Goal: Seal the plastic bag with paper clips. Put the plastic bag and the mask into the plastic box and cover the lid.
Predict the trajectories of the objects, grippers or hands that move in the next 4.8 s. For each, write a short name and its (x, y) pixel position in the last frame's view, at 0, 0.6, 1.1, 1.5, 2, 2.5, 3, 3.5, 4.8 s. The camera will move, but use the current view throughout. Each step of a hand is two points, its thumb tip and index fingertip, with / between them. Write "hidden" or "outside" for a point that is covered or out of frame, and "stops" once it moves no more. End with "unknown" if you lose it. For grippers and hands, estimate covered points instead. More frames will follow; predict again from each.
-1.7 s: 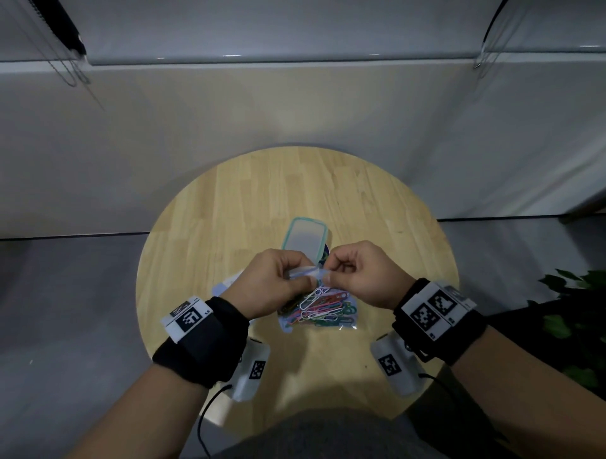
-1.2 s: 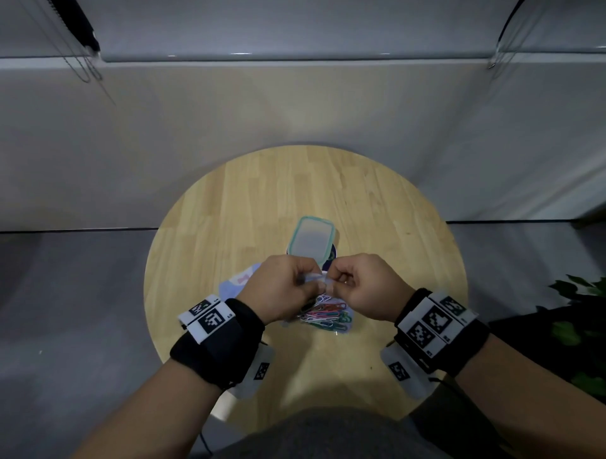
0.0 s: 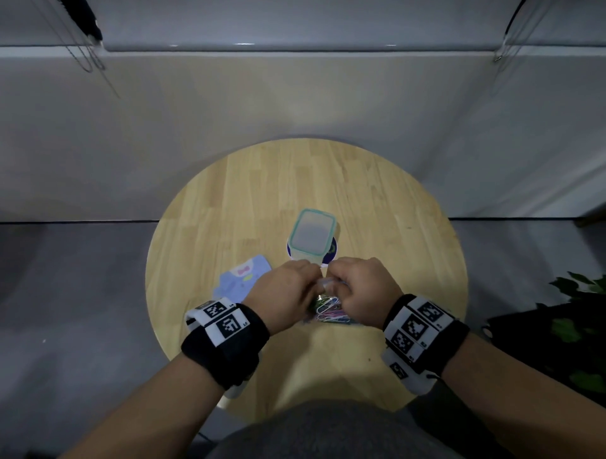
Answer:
plastic bag of colorful paper clips: (328, 305) (324, 310) (323, 307) (326, 289) (363, 280) (360, 276) stops
light blue wrapped mask: (242, 280) (242, 280) (242, 280) (242, 280) (242, 280) (242, 280) (242, 280) (242, 280) (254, 296)
clear plastic box: (312, 239) (312, 239) (312, 239) (312, 239) (313, 241) (318, 284) (319, 309) (311, 312) (307, 319)
clear lid with teal rim: (312, 232) (312, 232) (312, 232) (312, 232) (313, 236) (318, 281) (318, 307) (307, 307) (305, 314)
left hand: (322, 286)/(311, 291) (323, 294)/(308, 299) (298, 298)/(298, 300) (311, 284)/(305, 285) (319, 285)/(317, 248) (304, 291)/(290, 283) (306, 317)/(295, 316) (294, 317)/(287, 320) (246, 295)/(234, 298)
right hand: (330, 286)/(339, 290) (330, 297)/(333, 301) (332, 300)/(344, 303) (348, 296)/(353, 300) (378, 302)/(385, 324) (326, 295)/(330, 301) (333, 326)/(345, 328) (323, 304)/(321, 291) (326, 322)/(340, 310)

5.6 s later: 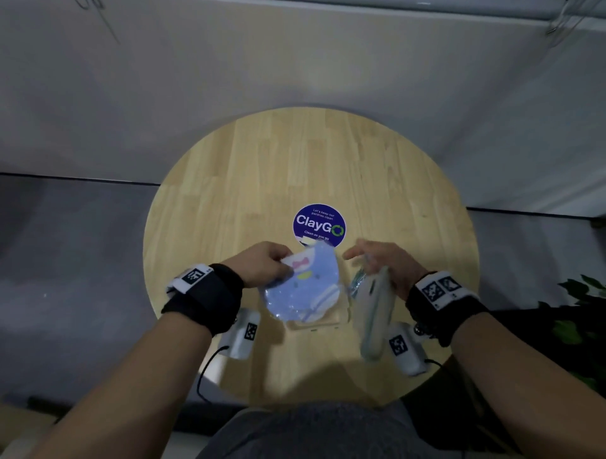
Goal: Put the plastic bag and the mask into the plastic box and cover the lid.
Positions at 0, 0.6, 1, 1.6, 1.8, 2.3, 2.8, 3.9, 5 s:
light blue wrapped mask: (305, 284) (318, 289) (316, 304) (320, 299) (318, 300) (322, 302) hidden (310, 299) (313, 295)
clear lid with teal rim: (374, 312) (368, 357) (368, 357) (368, 357) (368, 357) (369, 346) (330, 297) (307, 293) (310, 290)
left hand: (286, 273)/(287, 274) (307, 282)/(302, 269) (288, 292)/(300, 274) (300, 292)/(303, 283) (299, 285)/(305, 275) (288, 328)/(297, 309) (295, 301)/(294, 302) (292, 296)/(283, 287) (285, 287)/(270, 285)
right hand: (354, 246)/(349, 261) (335, 296)/(344, 301) (335, 292)/(342, 299) (342, 298)/(342, 295) (332, 320)/(322, 304) (337, 286)/(338, 310) (339, 273)/(346, 284) (330, 267)/(340, 272) (335, 281)/(351, 288)

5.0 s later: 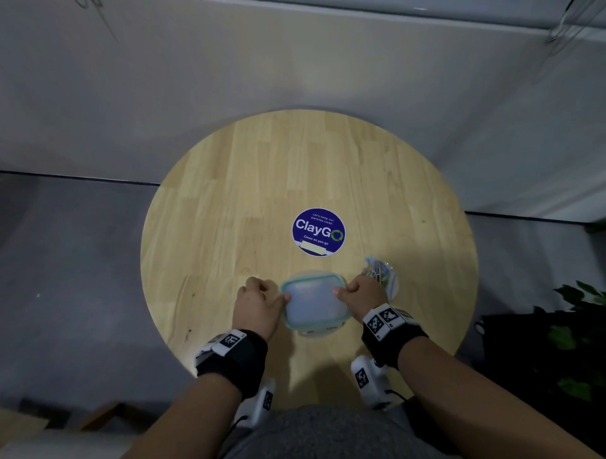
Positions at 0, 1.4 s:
plastic bag of colorful paper clips: (381, 278) (367, 283)
light blue wrapped mask: (313, 302) (310, 271)
clear plastic box: (314, 305) (313, 271)
clear lid with teal rim: (313, 302) (315, 266)
left hand: (285, 293)/(269, 290) (294, 268)/(281, 272)
right hand: (335, 287)/(351, 294) (369, 275)/(375, 266)

